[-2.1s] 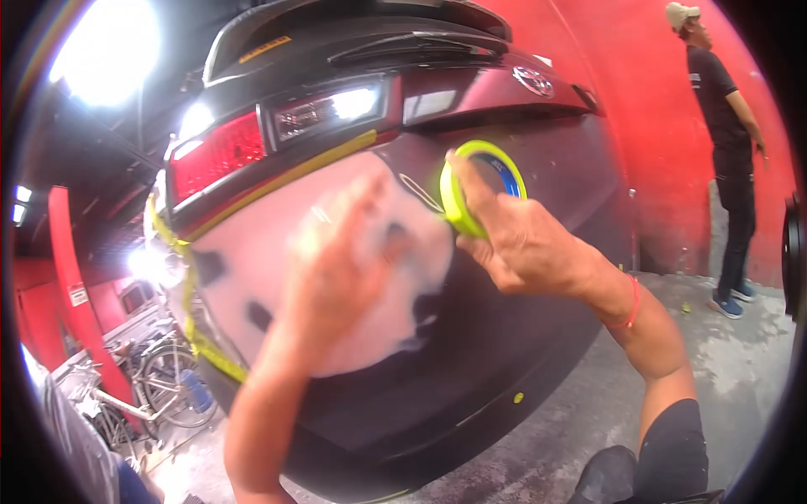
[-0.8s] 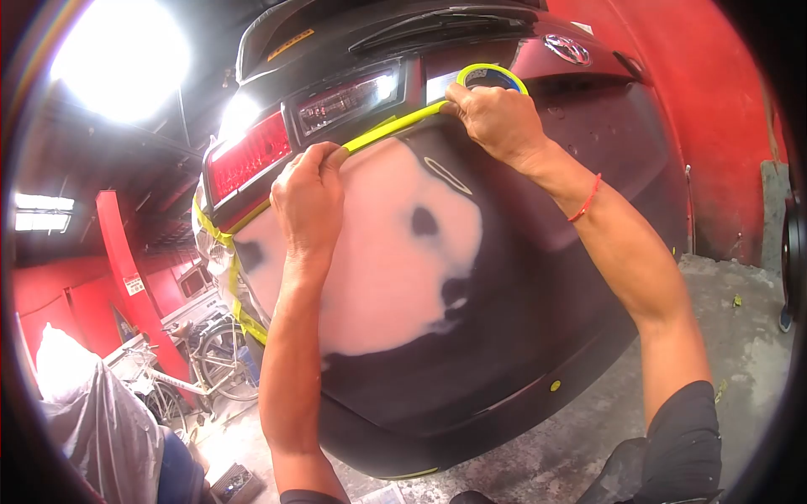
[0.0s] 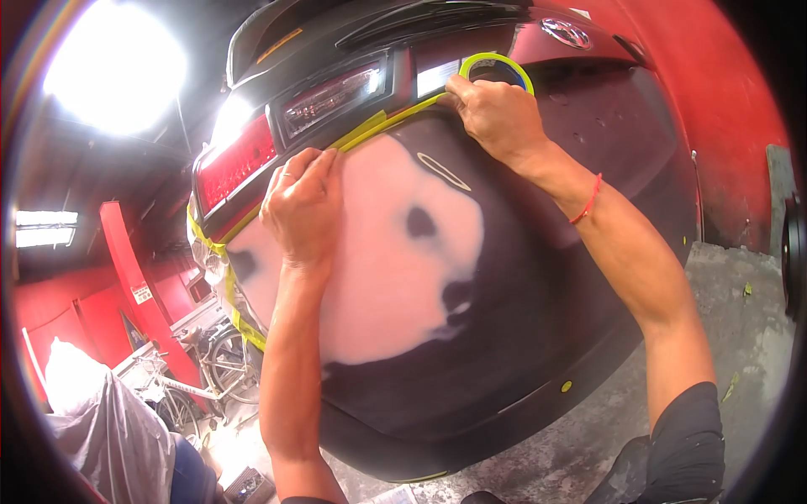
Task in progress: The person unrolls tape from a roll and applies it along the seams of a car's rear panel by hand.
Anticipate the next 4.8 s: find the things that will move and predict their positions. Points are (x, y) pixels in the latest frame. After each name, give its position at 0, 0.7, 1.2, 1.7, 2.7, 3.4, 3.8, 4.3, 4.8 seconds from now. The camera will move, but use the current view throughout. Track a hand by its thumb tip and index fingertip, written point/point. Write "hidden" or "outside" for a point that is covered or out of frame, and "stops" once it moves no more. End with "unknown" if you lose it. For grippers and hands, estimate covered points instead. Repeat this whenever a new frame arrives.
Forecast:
neon yellow-green masking tape roll: (496, 81) (498, 79) (497, 80) (498, 81) (498, 78) (509, 108) (505, 78) (490, 55) (490, 31)
left hand: (337, 157)/(326, 151) (336, 152)/(327, 152) (314, 154)/(289, 145) (365, 129)/(333, 100) (406, 112)/(385, 79) (406, 109)/(394, 81) (406, 108)/(393, 82) (403, 109)/(386, 79) (419, 102)/(387, 79)
right hand: (445, 98)/(458, 96) (449, 98)/(459, 95) (456, 98)/(458, 96) (454, 98)/(459, 93) (439, 99)/(458, 93) (450, 126)/(467, 124) (460, 99)/(469, 100) (450, 83)/(453, 77) (447, 81)/(438, 76)

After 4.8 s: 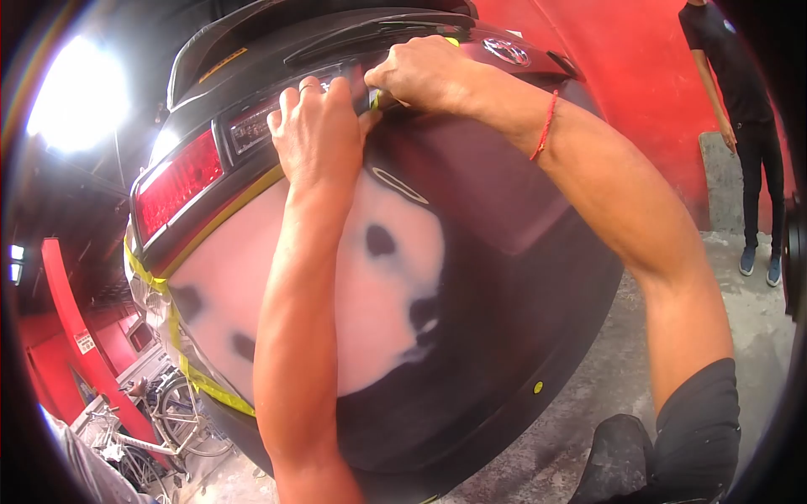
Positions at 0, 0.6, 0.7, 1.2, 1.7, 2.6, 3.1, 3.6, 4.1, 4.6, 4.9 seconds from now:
neon yellow-green masking tape roll: (446, 47) (494, 19) (507, 20) (502, 108) (510, 107) (456, 103) (478, 92) (460, 90) (450, 90) stops
left hand: (373, 116)/(341, 93) (373, 104)/(339, 89) (375, 104)/(336, 95) (366, 119)/(340, 93) (363, 121)/(330, 90) (403, 107)/(402, 99) (381, 99)/(374, 97) (376, 117)/(375, 112) (375, 119)/(372, 117) (369, 118)/(361, 110) (367, 124)/(359, 104)
right hand: (401, 96)/(390, 91) (422, 53)/(431, 53) (436, 40)/(446, 38) (473, 115)/(477, 116) (487, 117)/(487, 108) (441, 128)/(419, 100) (428, 95)/(437, 90) (405, 111)/(420, 98) (407, 104)/(413, 104) (404, 106)/(413, 104) (402, 109)/(412, 104)

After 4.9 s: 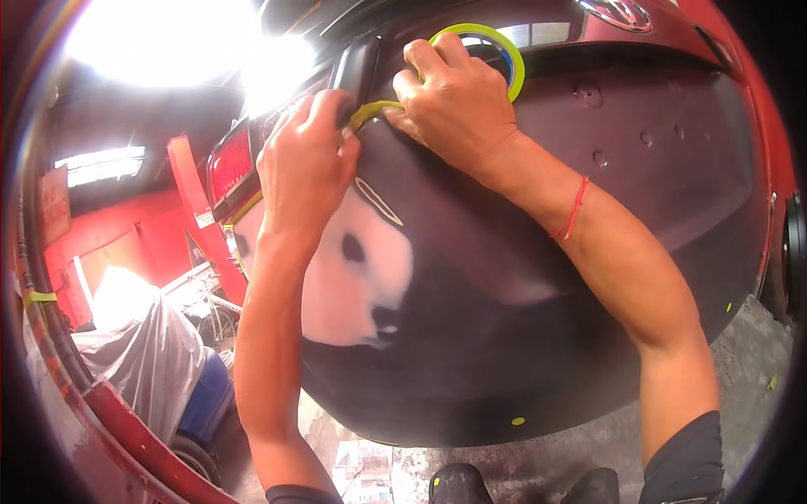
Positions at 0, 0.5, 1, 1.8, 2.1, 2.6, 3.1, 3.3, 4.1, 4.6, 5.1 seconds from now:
neon yellow-green masking tape roll: (477, 66) (477, 65) (480, 64) (530, 49) (530, 49) (492, 169) (507, 133) (496, 127) (479, 158) (519, 187) (511, 169)
left hand: (353, 127)/(340, 108) (357, 117)/(365, 76) (372, 112)/(366, 82) (378, 109)/(349, 79) (385, 96)/(344, 84) (434, 233)/(425, 185) (352, 114)/(331, 92) (355, 119)/(329, 101) (428, 195)/(426, 167) (396, 157)/(386, 147) (363, 112)/(355, 104)
right hand: (405, 99)/(420, 92) (413, 94)/(419, 90) (417, 97)/(420, 90) (459, 72)/(472, 60) (453, 73)/(462, 59) (463, 217)/(436, 205) (474, 161)/(456, 148) (473, 157)/(452, 137) (475, 198)/(453, 182) (481, 181)/(452, 136) (489, 94)/(490, 92)

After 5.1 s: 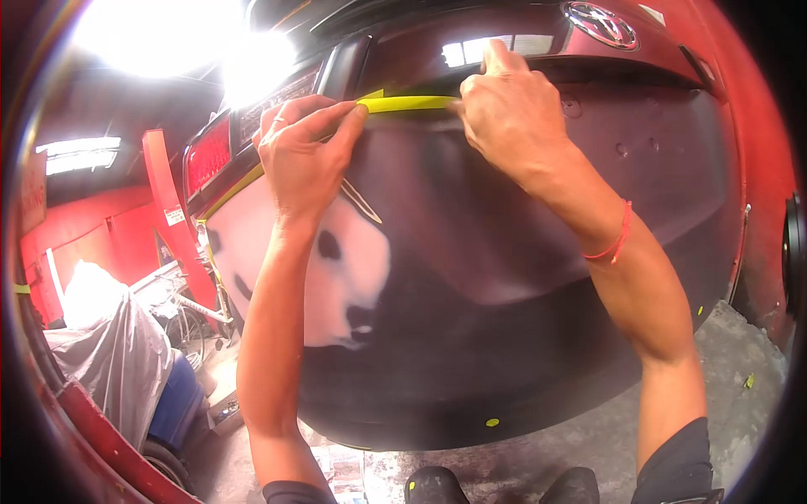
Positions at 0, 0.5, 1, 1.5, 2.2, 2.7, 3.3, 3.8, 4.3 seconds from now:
neon yellow-green masking tape roll: (491, 172) (484, 162) (482, 162) (481, 164) (480, 164) (484, 189) (478, 175) (475, 172) (465, 177)
left hand: (349, 109)/(341, 100) (353, 115)/(345, 106) (354, 117)/(347, 107) (354, 114)/(350, 104) (357, 111)/(348, 108) (357, 113)/(343, 115) (357, 110)/(339, 111) (359, 109)/(340, 108) (373, 101)/(391, 47)
right hand: (473, 100)/(474, 98) (433, 110)/(460, 108) (439, 111)/(453, 112) (448, 113)/(451, 113) (431, 109)/(449, 115) (451, 132)/(455, 138) (442, 113)/(444, 117) stops

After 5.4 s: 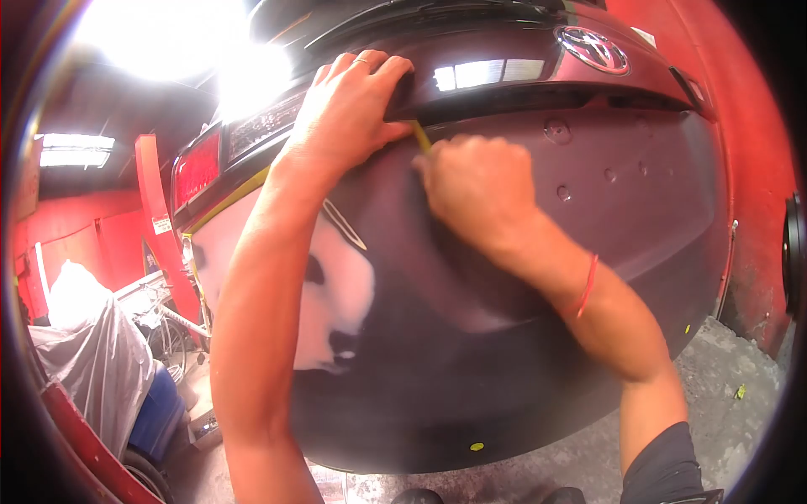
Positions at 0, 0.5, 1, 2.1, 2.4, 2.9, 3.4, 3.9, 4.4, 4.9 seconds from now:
neon yellow-green masking tape roll: hidden (509, 175) (531, 162) (499, 223) (496, 201) (501, 227) (497, 205) (493, 205) (496, 205) (493, 211)
left hand: (396, 122)/(406, 67) (398, 122)/(406, 68) (388, 119)/(398, 63) (386, 124)/(391, 75) (388, 123)/(393, 73) (382, 124)/(398, 76) (378, 122)/(399, 76) (385, 124)/(409, 66) (396, 123)/(417, 67) (403, 121)/(421, 66)
right hand: (438, 164)/(450, 156) (459, 191)/(465, 151) (465, 144)/(474, 139) (424, 151)/(461, 167) (429, 137)/(463, 135) (425, 151)/(465, 165) (433, 132)/(450, 132) (448, 133)/(447, 140) (453, 139)/(453, 142) (451, 141)/(466, 139)

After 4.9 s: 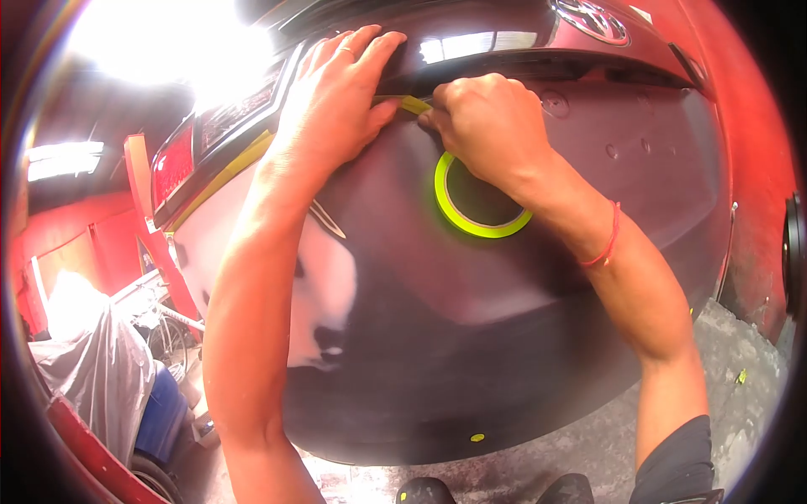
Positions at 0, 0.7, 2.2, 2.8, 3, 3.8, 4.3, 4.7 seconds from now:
neon yellow-green masking tape roll: (485, 190) (476, 161) (472, 164) (472, 171) (513, 158) (665, 113) (659, 108) (656, 110)
left hand: (382, 96)/(399, 35) (380, 96)/(399, 34) (344, 85)/(344, 34) (408, 97)/(434, 25) (413, 94)/(429, 27) (413, 90)/(425, 27) (411, 91)/(433, 27) (405, 91)/(434, 27)
right hand: (436, 115)/(454, 112) (458, 100)/(457, 97) (456, 97)/(454, 100) (456, 107)/(461, 103) (452, 144)/(465, 128) (635, 130)/(639, 91) (623, 93)/(632, 93) (614, 85)/(623, 86)

